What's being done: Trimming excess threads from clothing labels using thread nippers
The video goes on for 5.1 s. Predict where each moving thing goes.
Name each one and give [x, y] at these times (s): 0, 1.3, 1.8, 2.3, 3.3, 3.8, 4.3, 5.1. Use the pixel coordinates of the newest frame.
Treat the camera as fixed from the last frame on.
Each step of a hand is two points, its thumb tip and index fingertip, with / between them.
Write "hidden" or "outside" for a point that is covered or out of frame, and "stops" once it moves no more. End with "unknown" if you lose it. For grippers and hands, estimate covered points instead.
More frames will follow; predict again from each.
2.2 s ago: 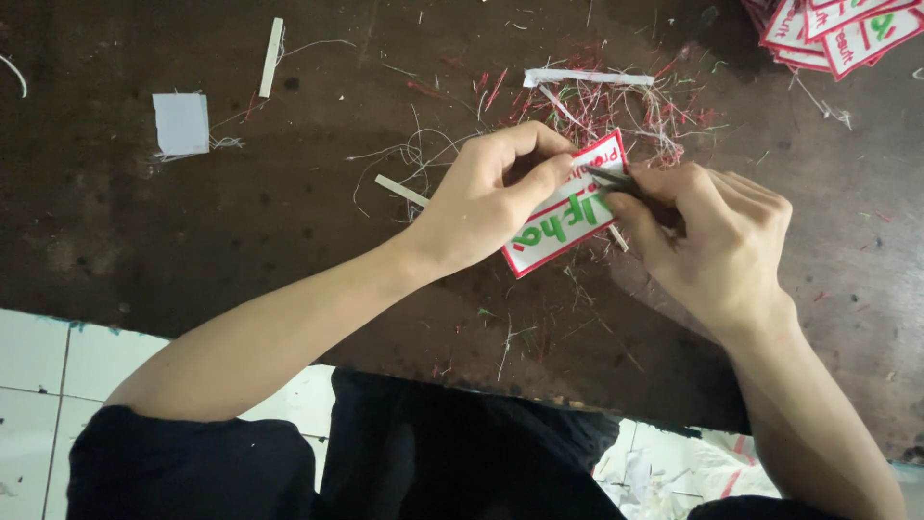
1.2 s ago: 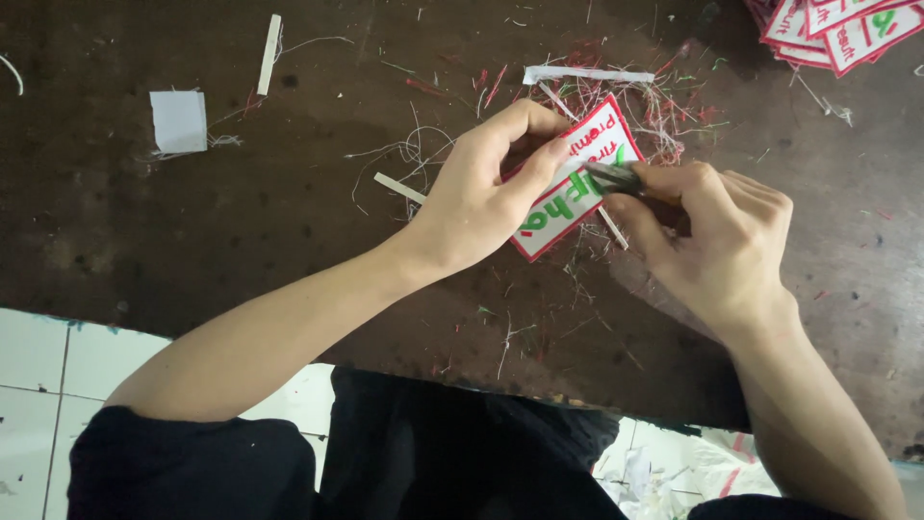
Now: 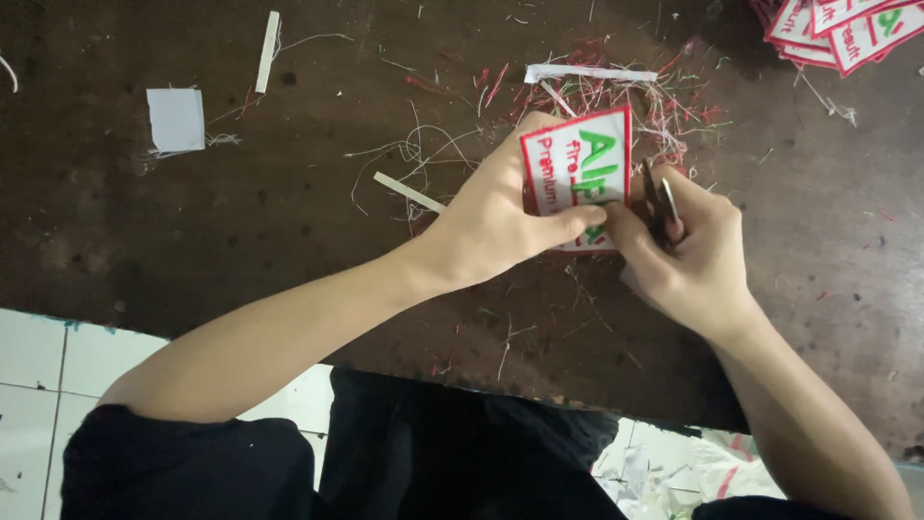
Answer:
red-bordered Alpha label: [577, 181] [638, 127] [588, 195] [590, 152] [593, 151] [595, 156] [592, 155] [581, 168]
metal thread nippers: [660, 208] [763, 147] [713, 173] [635, 176] [633, 189] [625, 188] [635, 188] [691, 154]
left hand: [604, 221]/[590, 154] [515, 95]/[558, 89] [586, 164]/[611, 199] [570, 134]/[602, 149] [577, 156]/[589, 139] [577, 157]/[586, 150] [574, 156]/[597, 142] [592, 188]/[609, 158]
right hand: [614, 207]/[659, 239] [718, 132]/[726, 188] [678, 164]/[676, 189] [597, 203]/[645, 181] [619, 201]/[641, 204] [603, 204]/[635, 197] [616, 196]/[642, 212] [636, 168]/[644, 170]

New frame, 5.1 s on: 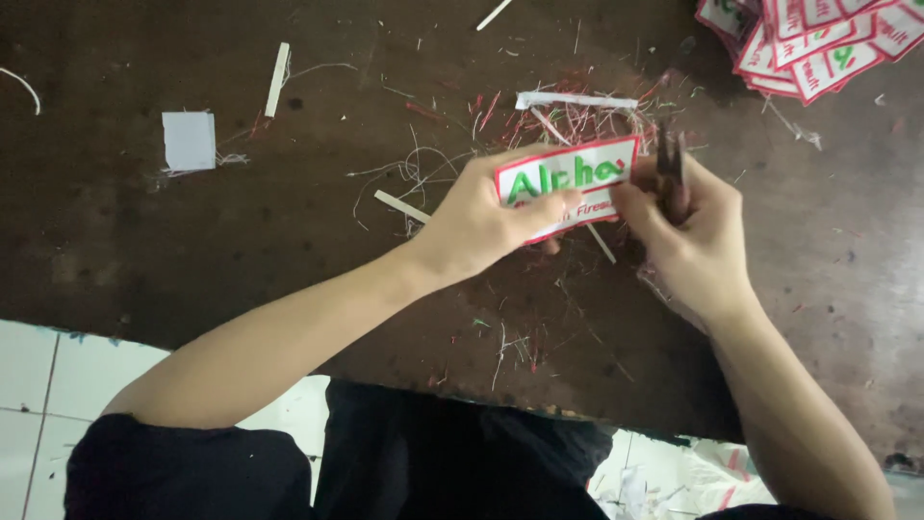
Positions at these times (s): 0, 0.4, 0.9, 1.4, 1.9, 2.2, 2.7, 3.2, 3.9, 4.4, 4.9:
red-bordered Alpha label: [569, 188] [726, 58] outside stops
red-bordered Alpha label: hidden outside outside outside outside outside outside outside [628, 182] [570, 220] [543, 208]
metal thread nippers: [670, 175] [848, 89] [811, 143] [749, 149] [753, 153] [763, 154] [754, 146] [828, 126] [694, 166] [656, 185] [637, 188]
left hand: [579, 205]/[594, 178] [573, 184]/[581, 135] [571, 207]/[596, 172] [582, 225]/[614, 202] [594, 231]/[621, 214] [573, 188]/[604, 177] outside outside [583, 200]/[596, 111] [585, 200]/[595, 209] [554, 183]/[552, 211]
right hand: [620, 187]/[628, 190] [777, 95]/[778, 124] [796, 143]/[813, 164] [729, 150]/[756, 168] [732, 155]/[760, 174] [731, 156]/[754, 161] [733, 153]/[755, 149] [810, 110]/[795, 159] [616, 170]/[634, 182] [608, 188]/[602, 197] [614, 203]/[643, 172]

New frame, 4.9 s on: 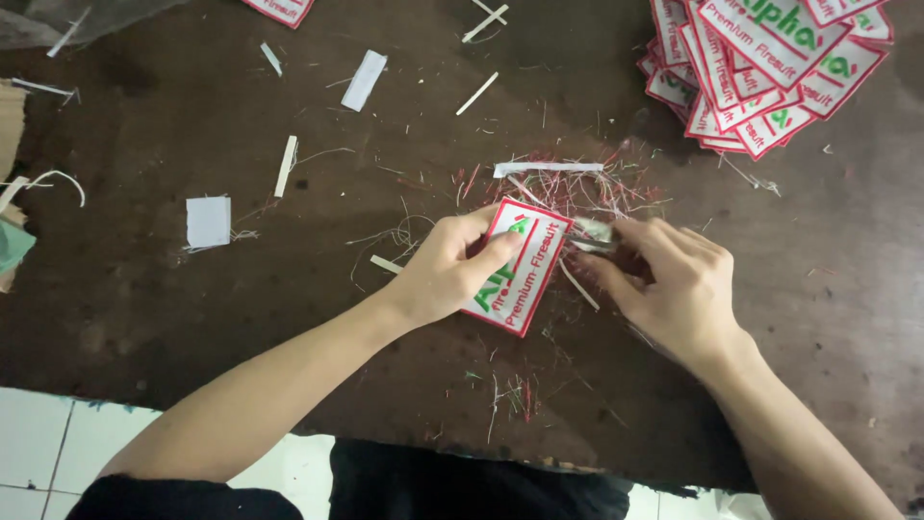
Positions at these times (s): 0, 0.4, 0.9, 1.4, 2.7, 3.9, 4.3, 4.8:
red-bordered Alpha label: [515, 267] [517, 273] [521, 274] [532, 262] [531, 258] [540, 266] [544, 278] [537, 278]
metal thread nippers: [606, 243] [595, 254] [599, 254] [585, 259] [618, 219] [610, 242] [588, 266] [583, 273]
left hand: [524, 245]/[527, 269] [529, 255]/[532, 281] [528, 252]/[536, 265] [521, 225]/[547, 241] [510, 230]/[542, 233] [519, 249]/[560, 215] [521, 246]/[546, 231] [515, 243]/[525, 246]
right hand: [588, 257]/[610, 228] [581, 268]/[598, 245] [580, 271]/[596, 252] [580, 274]/[603, 250] [607, 244]/[640, 211] [606, 251]/[620, 247] [573, 285]/[601, 260] [566, 290]/[602, 267]

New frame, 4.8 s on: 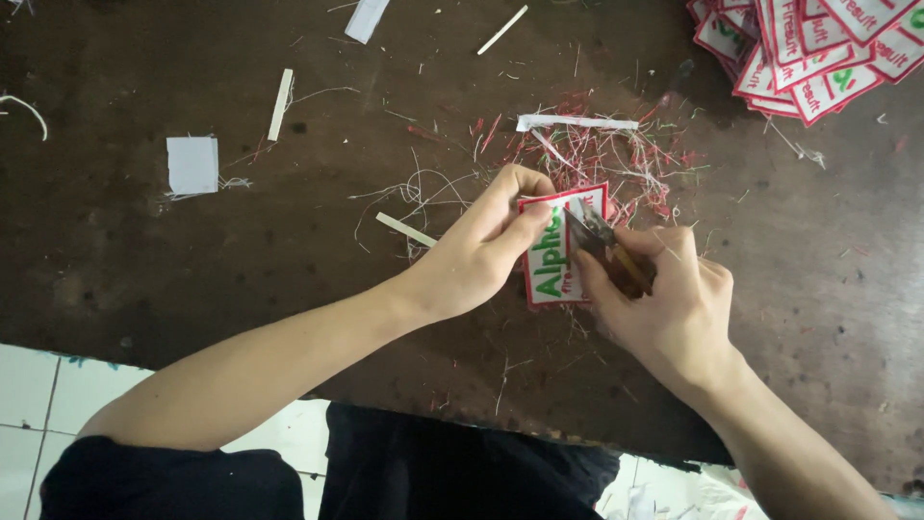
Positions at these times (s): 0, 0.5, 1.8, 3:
red-bordered Alpha label: [564, 247] [567, 258] [565, 229] [577, 186]
metal thread nippers: [606, 243] [605, 247] [609, 227] [636, 211]
left hand: [542, 207]/[552, 210] [558, 219]/[557, 223] [553, 215]/[577, 203] [544, 224]/[583, 205]
right hand: [587, 260]/[628, 237] [593, 258]/[621, 236] [593, 250]/[639, 220] [608, 221]/[652, 206]

